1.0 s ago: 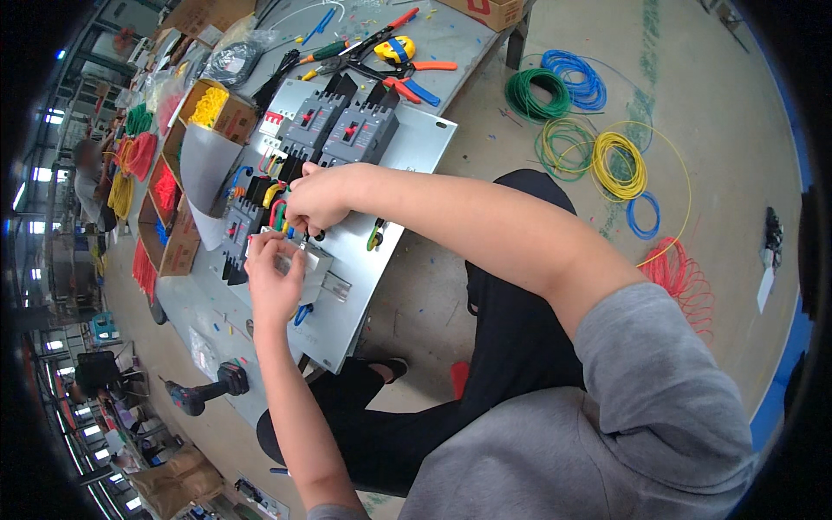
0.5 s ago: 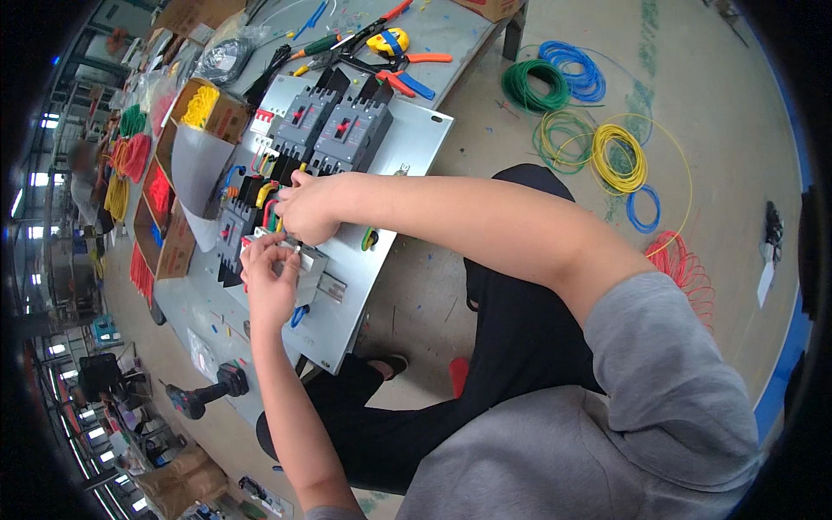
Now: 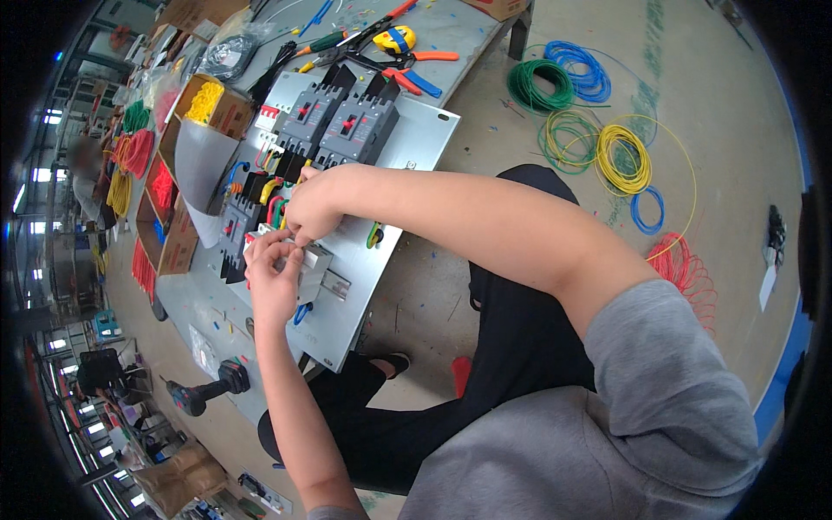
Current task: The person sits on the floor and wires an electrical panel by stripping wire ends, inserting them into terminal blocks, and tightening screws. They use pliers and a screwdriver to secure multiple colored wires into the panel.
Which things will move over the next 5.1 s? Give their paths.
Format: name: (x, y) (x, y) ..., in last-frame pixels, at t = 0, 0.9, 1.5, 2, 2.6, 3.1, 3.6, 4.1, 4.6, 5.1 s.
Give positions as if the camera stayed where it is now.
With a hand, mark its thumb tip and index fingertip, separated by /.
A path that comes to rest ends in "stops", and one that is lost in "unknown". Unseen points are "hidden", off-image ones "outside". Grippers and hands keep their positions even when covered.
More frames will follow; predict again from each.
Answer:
short yellow-green wire: hidden hidden hidden (317, 222) (313, 229) (298, 248) (300, 241) stops
left hand: (299, 254)/(295, 254) (296, 253)/(290, 250) (293, 249)/(290, 244) (320, 280)/(278, 242) (318, 276)/(288, 242) (292, 294)/(262, 256) (362, 256)/(311, 244) (364, 255)/(320, 235) (364, 253)/(334, 238) (374, 261)/(343, 248)
right hand: (305, 241)/(310, 239) (297, 246)/(306, 233) (300, 246)/(308, 225) (313, 199)/(309, 211) (326, 226)/(323, 221) (315, 221)/(301, 229) (300, 228)/(302, 227) (299, 253)/(288, 242) (300, 252)/(297, 238) (288, 266)/(300, 241)

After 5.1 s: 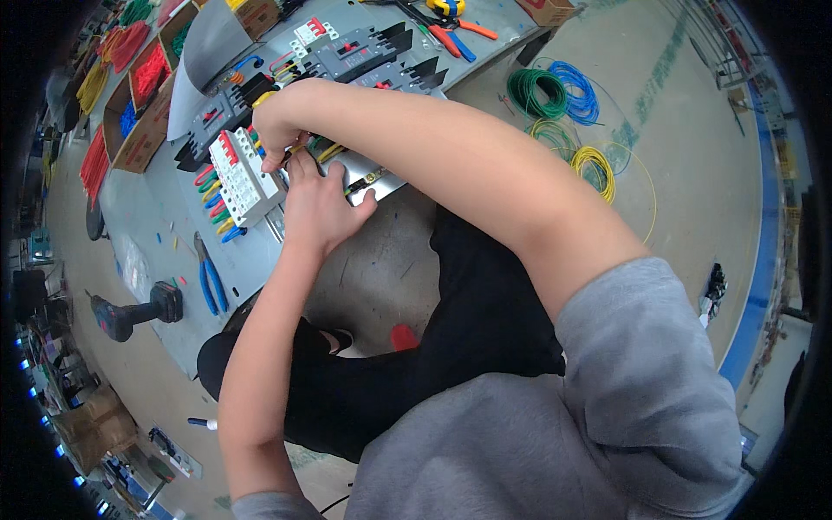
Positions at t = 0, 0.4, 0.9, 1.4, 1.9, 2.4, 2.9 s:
short yellow-green wire: (294, 147) (314, 156) hidden hidden hidden hidden hidden
left hand: (365, 191)/(334, 172) (361, 192)/(332, 177) (364, 181)/(331, 172) (361, 179)/(328, 172) (370, 175)/(343, 155) (366, 171)/(334, 165) (370, 172)/(343, 144)
right hand: (270, 177)/(288, 155) (274, 176)/(295, 161) (283, 163)/(282, 158) (286, 165)/(282, 147) (290, 147)/(281, 145) (290, 154)/(286, 152) (285, 157)/(286, 153)

